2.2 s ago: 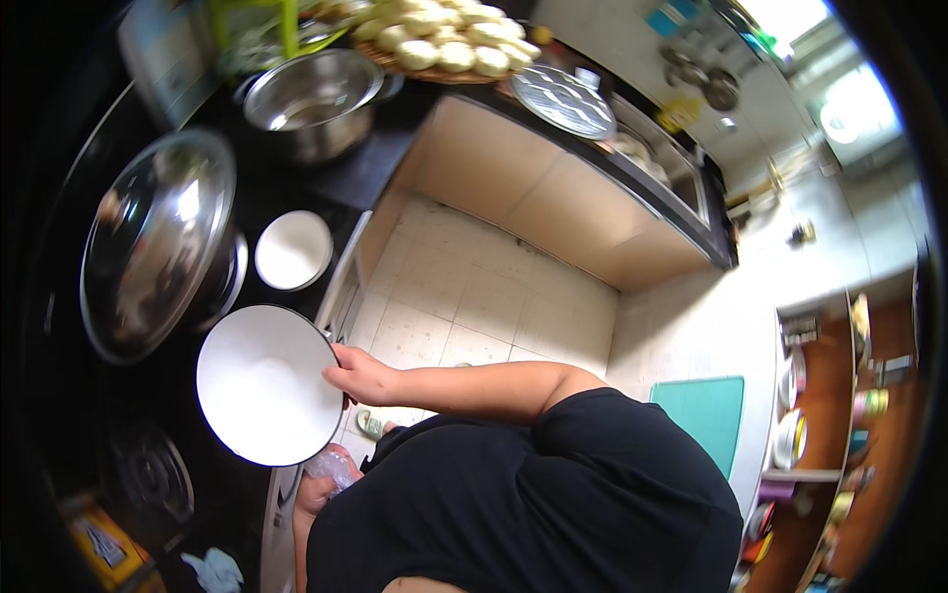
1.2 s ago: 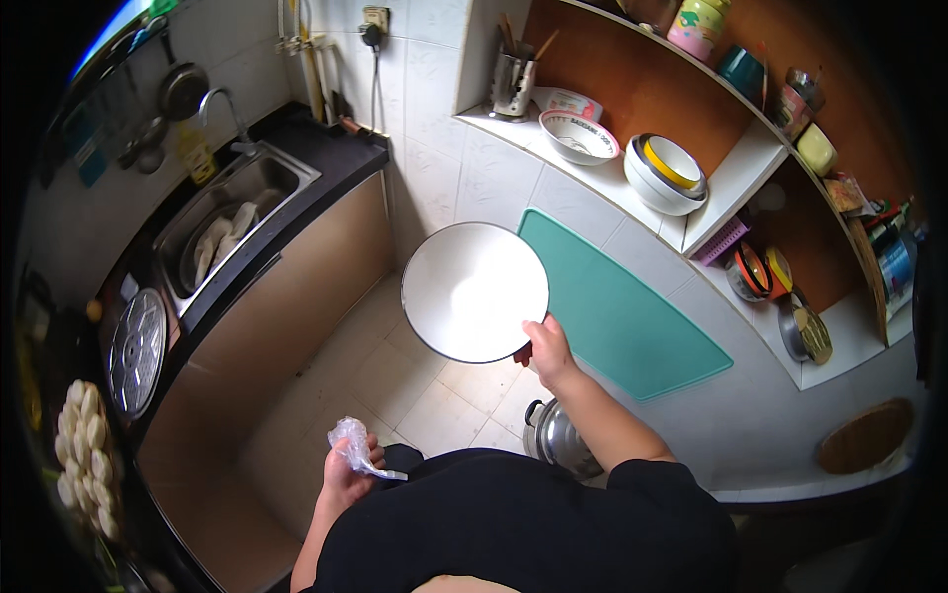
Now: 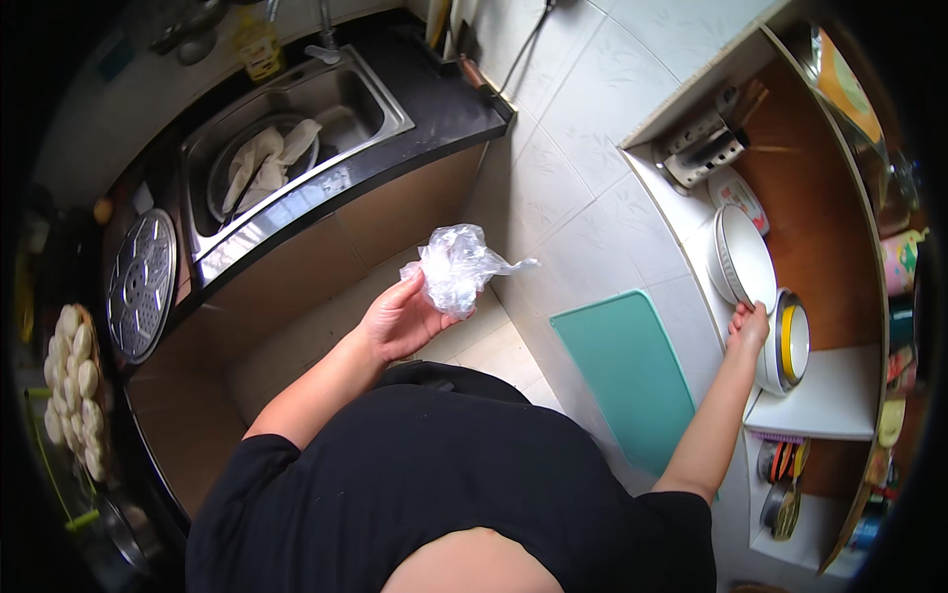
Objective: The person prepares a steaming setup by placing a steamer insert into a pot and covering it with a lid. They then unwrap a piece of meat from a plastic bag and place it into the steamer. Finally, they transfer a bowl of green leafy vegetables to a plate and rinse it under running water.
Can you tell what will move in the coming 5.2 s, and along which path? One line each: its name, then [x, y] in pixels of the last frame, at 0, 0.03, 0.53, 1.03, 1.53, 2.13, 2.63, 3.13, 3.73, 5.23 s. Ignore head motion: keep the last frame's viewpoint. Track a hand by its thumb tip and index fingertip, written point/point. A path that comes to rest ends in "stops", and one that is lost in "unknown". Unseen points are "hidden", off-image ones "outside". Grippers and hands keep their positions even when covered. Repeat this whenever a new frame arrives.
crumpled clear plastic bag: [458, 267] [459, 268] [448, 307] [373, 392] [250, 403] [139, 284] hidden hidden hidden outside
left hand: [419, 267]/[460, 262] [422, 267]/[462, 260] [423, 311]/[450, 293] [371, 384]/[370, 366] [236, 403]/[236, 376] [156, 444]/[164, 411] [185, 475]/[181, 454] outside outside outside
right hand: [757, 300]/[744, 302] [757, 299]/[744, 303] [595, 299]/[594, 279] [405, 402]/[376, 376] [271, 402]/[255, 401] [133, 281]/[135, 275] [119, 369]/[115, 368] [232, 550]/[234, 554] outside outside

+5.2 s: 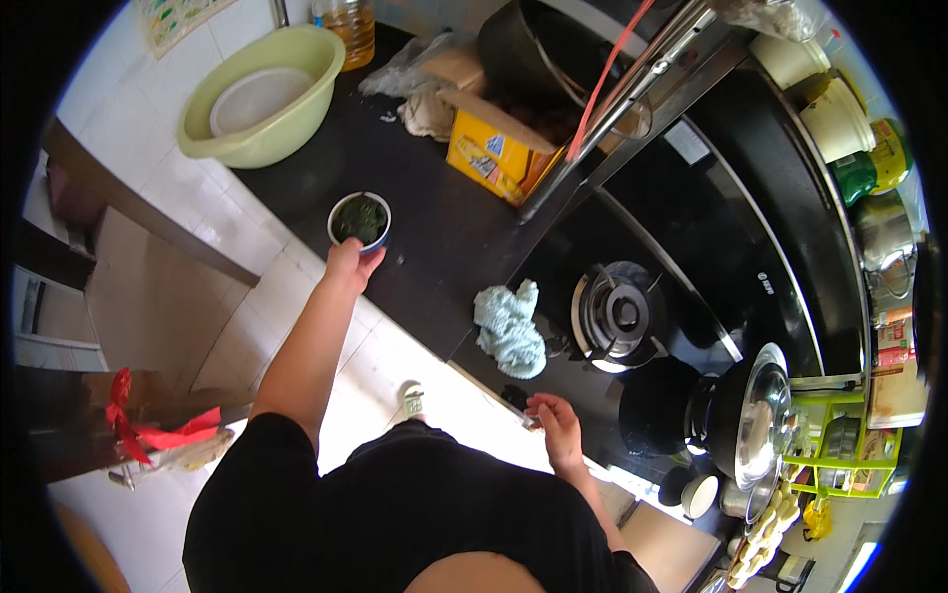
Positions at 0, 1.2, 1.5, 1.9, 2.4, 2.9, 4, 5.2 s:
small blue and white bowl: [360, 224] outside outside outside outside outside outside outside
clump of leafy greens: [358, 219] outside outside outside outside outside outside outside
left hand: [362, 244]/[361, 232] outside outside outside outside outside outside outside
right hand: [542, 407]/[538, 398] outside outside outside outside outside outside outside

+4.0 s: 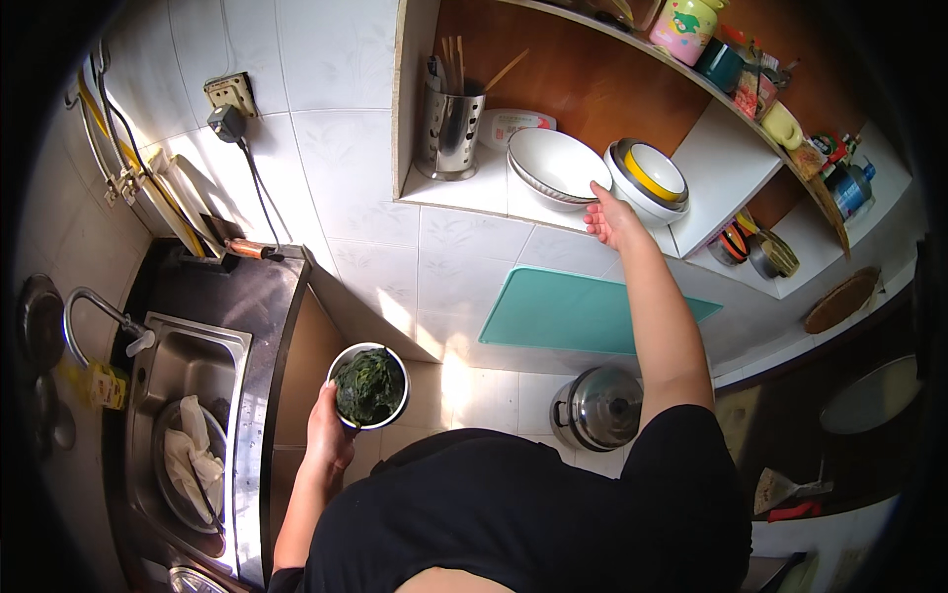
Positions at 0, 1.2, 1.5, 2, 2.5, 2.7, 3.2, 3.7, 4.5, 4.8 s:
large white enamel bowl: [558, 166] [317, 291] [254, 302] [247, 291] [244, 296] [239, 297] [217, 306] stops
small blue and white bowl: [367, 387] [301, 456] [266, 466] [219, 443] [208, 414] [208, 404] [207, 384] [211, 371] [203, 364] [198, 370]
clump of leafy greens: [369, 385] [298, 457] [261, 467] [214, 443] [203, 412] [201, 403] [196, 385] [191, 371] [208, 283] [215, 292]
left hand: [330, 385]/[346, 376] [281, 478]/[285, 461] [248, 485]/[248, 469] [203, 461]/[206, 449] [193, 434]/[197, 426] [194, 423]/[197, 418] [191, 392]/[194, 388] [192, 383]/[199, 377] [181, 382]/[192, 371] [176, 390]/[188, 377]
right hand: [591, 183]/[589, 209] [369, 282]/[363, 291] [286, 296]/[286, 307] [277, 290]/[278, 298] [270, 287]/[272, 295] [270, 285]/[286, 288] [218, 371]/[180, 380] [212, 354]/[189, 362] [222, 269]/[216, 268] [229, 275]/[222, 285]

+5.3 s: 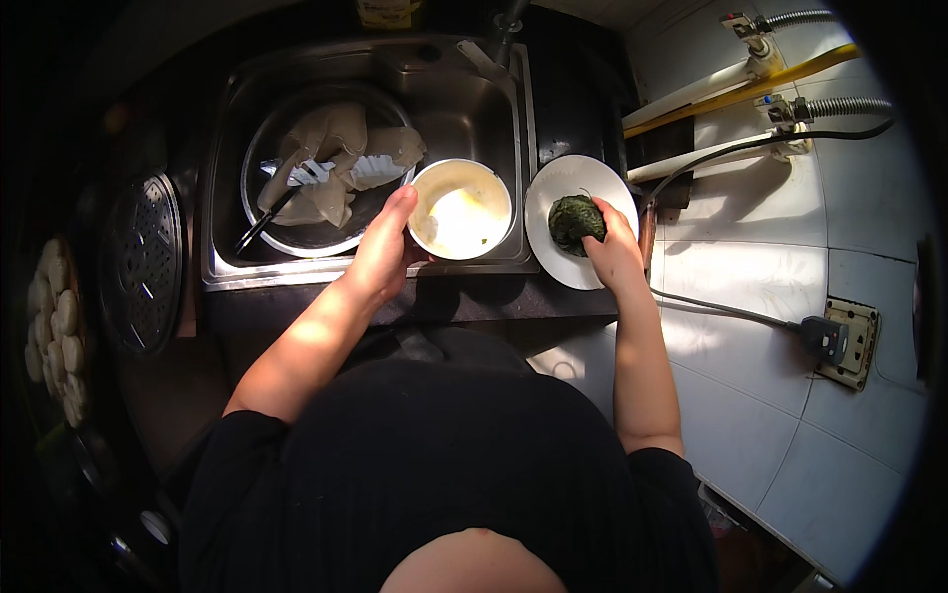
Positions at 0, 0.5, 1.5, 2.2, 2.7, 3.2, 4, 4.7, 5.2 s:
small blue and white bowl: [459, 209] [360, 140] [357, 135] [357, 134] [372, 122] [338, 136] [364, 133] [341, 143] [361, 139]
clump of leafy greens: [576, 222] [556, 218] stops
left hand: [410, 190]/[433, 189] [347, 155]/[344, 144] [355, 154]/[342, 136] [353, 128]/[351, 126] [369, 152]/[355, 129] [375, 160]/[380, 161] [377, 163]/[379, 159] [362, 164]/[367, 153] [378, 142]/[383, 131]
right hand: [590, 237]/[599, 198] [462, 68]/[473, 37] [390, 149]/[389, 163] [402, 144]/[408, 140] [385, 152]/[377, 161] [375, 149]/[390, 131] [391, 154]/[391, 156] [387, 145]/[381, 120] [412, 138]/[406, 125]

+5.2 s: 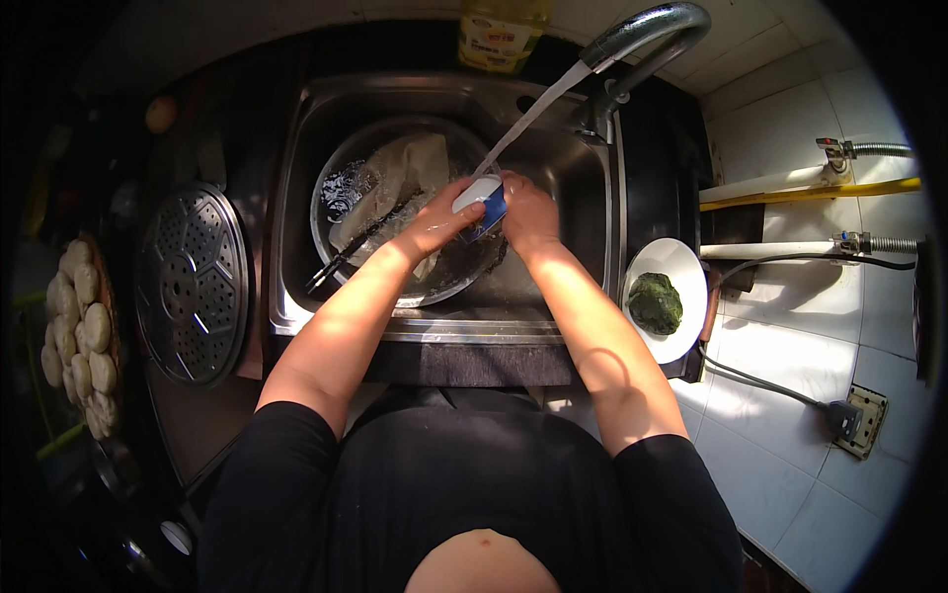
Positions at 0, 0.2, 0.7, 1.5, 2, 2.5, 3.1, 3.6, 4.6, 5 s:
large white enamel bowl: [665, 299] [665, 299] [665, 299] [665, 299] [665, 299] [665, 299] [665, 298] [550, 229] [480, 179] [468, 192]
small blue and white bowl: [480, 206] [464, 213] [470, 212] [469, 193] [447, 211] [314, 141] [240, 145] stops
clump of leafy greens: [655, 304] [655, 304] [655, 304] [655, 304] [655, 304] [655, 304] [657, 302] [553, 229] [475, 186] [475, 195]
left hand: [482, 202]/[481, 186] [451, 178]/[473, 191] [444, 175]/[458, 183] [479, 231]/[472, 218] [449, 227]/[452, 216] [304, 157]/[298, 152] [239, 150]/[257, 148] [531, 239]/[532, 196] [452, 185]/[437, 153] [451, 214]/[460, 183]
right hand: [510, 198]/[503, 182] [491, 194]/[479, 175] [500, 183]/[482, 191] [522, 173]/[479, 172] [488, 200]/[482, 185] [545, 260]/[533, 258] [632, 322]/[618, 309] [573, 282]/[554, 275] [511, 218]/[493, 223] [505, 229]/[488, 233]

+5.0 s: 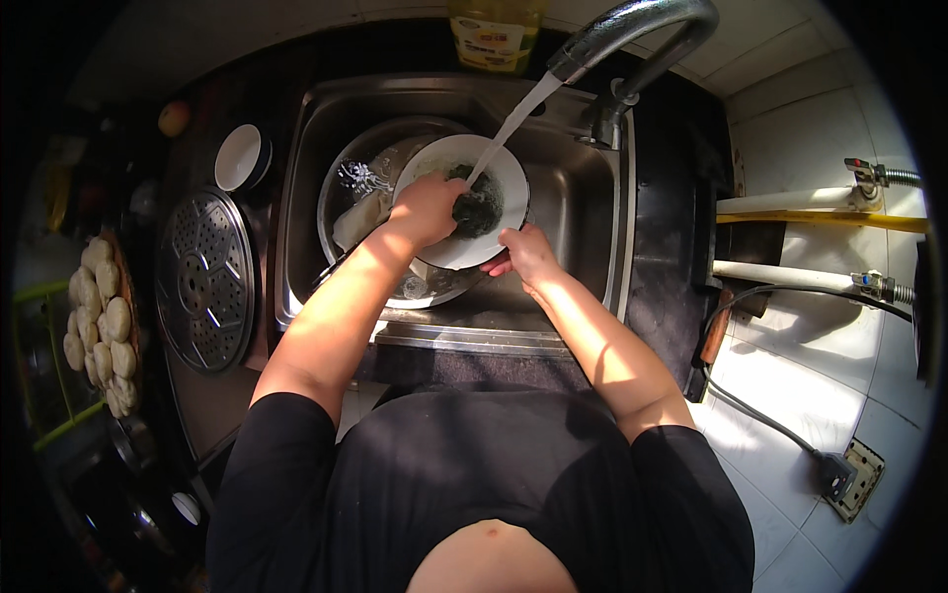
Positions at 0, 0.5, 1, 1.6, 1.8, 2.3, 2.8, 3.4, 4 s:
large white enamel bowl: [461, 202] [471, 193] [460, 203] [471, 211] [465, 214] [447, 226] [445, 226] [429, 228] [435, 226]
clump of leafy greens: [470, 203] [480, 189] [466, 209] [467, 211] [461, 211] [438, 223] [435, 229] [422, 228] [426, 229]
left hand: [451, 220]/[461, 187] [467, 212]/[454, 153] [449, 203]/[448, 175] [413, 192]/[402, 173] [423, 225]/[430, 210] [417, 265]/[427, 225] [425, 261]/[429, 215] stops
right hand: [503, 237]/[486, 241] [517, 232]/[500, 232] [509, 240]/[491, 243] [519, 247]/[503, 249] [520, 248]/[504, 250] [499, 238]/[492, 188] [476, 229]/[450, 199] [461, 215]/[472, 197] [470, 217]/[441, 194]

